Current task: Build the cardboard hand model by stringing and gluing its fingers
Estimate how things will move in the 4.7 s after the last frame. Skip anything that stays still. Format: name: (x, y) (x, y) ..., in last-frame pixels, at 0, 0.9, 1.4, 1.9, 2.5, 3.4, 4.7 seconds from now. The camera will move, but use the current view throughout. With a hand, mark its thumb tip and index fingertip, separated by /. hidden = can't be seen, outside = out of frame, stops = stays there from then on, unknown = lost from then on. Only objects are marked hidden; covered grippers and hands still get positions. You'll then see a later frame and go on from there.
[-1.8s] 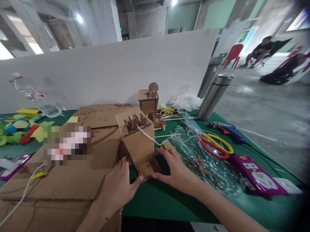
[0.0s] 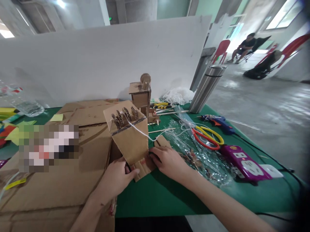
left hand: (136, 169)/(131, 171) (135, 168)/(131, 170) (135, 167)/(131, 170) (135, 166)/(131, 169) (135, 166)/(132, 163) (130, 159)/(132, 168) (132, 173)/(118, 167)
right hand: (153, 155)/(151, 156) (188, 213)/(192, 231) unknown

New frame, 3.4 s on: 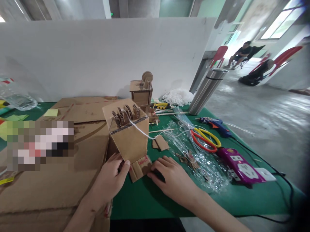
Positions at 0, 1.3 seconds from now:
left hand: (129, 159)/(130, 168) (130, 174)/(115, 167)
right hand: (151, 172)/(153, 173) (197, 136)/(204, 140)

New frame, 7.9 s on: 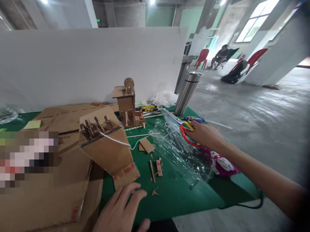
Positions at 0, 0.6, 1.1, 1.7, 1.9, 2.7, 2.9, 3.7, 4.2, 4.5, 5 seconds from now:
clear plastic wrap: (181, 155) (181, 155) (177, 154) (185, 154) (186, 155) (181, 157) (180, 155) (207, 162) (199, 158) (195, 167) (195, 167)
left hand: (138, 217)/(146, 198) (156, 189)/(164, 175) (154, 180)/(158, 177) (154, 182)/(156, 179) (154, 183)/(156, 178) (159, 183)/(163, 178) (163, 180)/(168, 170) (204, 201)/(204, 182) (199, 201)/(202, 184) (196, 194)/(201, 182) (191, 181)/(193, 180)
right hand: (183, 129)/(190, 131) (179, 129)/(184, 131) (167, 152)/(168, 152) (165, 139)/(164, 139) (163, 138)/(163, 141) (183, 146)/(183, 147) (183, 148)/(183, 151) (226, 160)/(228, 167) (227, 164)/(231, 173) (223, 168)/(230, 176) (196, 157)/(196, 159)

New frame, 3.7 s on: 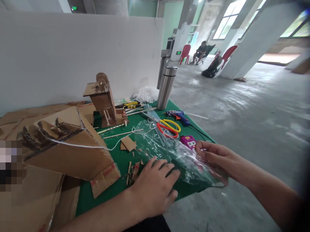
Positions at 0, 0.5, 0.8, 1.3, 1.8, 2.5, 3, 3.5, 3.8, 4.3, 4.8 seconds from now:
clear plastic wrap: (179, 157) (172, 153) (168, 164) stops
bunch of small cardboard scraps: (134, 171) (134, 171) (134, 171) (134, 171) (134, 171) (135, 171) (136, 176) (162, 152) (170, 147) (160, 149) (160, 149)
left hand: (179, 193)/(180, 174) (175, 193)/(179, 176) (173, 187)/(178, 175) (167, 176)/(170, 174) (131, 184)/(134, 169) (127, 181)/(134, 174) (126, 176)/(131, 177) (127, 178)/(131, 179) (151, 150)/(153, 149) (139, 150)/(141, 153) (137, 159)/(137, 154)
right hand: (196, 151)/(199, 158) (197, 155)/(202, 163) (195, 159)/(202, 165) (174, 151)/(173, 153) (166, 159)/(163, 161) (143, 170)/(137, 165) (143, 173)/(139, 175) (167, 157)/(165, 154) (173, 151)/(173, 149) (166, 157)/(163, 162) (152, 158)/(148, 154)

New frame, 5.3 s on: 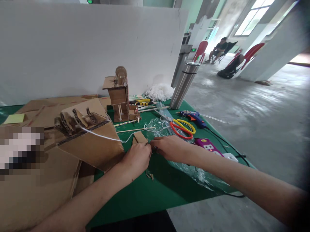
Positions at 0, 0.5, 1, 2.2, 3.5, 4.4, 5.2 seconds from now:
left hand: (146, 153)/(149, 156) (145, 154)/(149, 154) (152, 143)/(155, 145) (150, 175)/(152, 171) (146, 176)/(152, 179) (150, 169)/(154, 174) (169, 138)/(177, 139)
right hand: (159, 150)/(153, 150) (160, 147)/(156, 150) (170, 139)/(171, 142) (163, 149)/(163, 148) (165, 152)/(163, 153) (183, 148)/(182, 150) (161, 169)/(158, 171)

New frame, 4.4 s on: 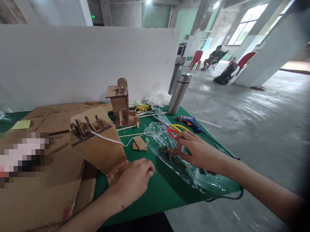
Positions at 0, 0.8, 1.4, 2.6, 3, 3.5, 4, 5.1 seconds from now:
left hand: (149, 171)/(153, 177) (166, 142)/(174, 143) (160, 142)/(168, 141) (148, 178)/(150, 166) (155, 181)/(150, 162) (154, 198)/(151, 175) (154, 199)/(151, 177) (144, 187)/(147, 192)
right hand: (180, 151)/(179, 153) (160, 172)/(157, 174) (170, 164)/(166, 166) (155, 157)/(151, 157) (150, 156)/(147, 155) (153, 165)/(148, 162) (154, 165)/(148, 163) (157, 165)/(147, 160)

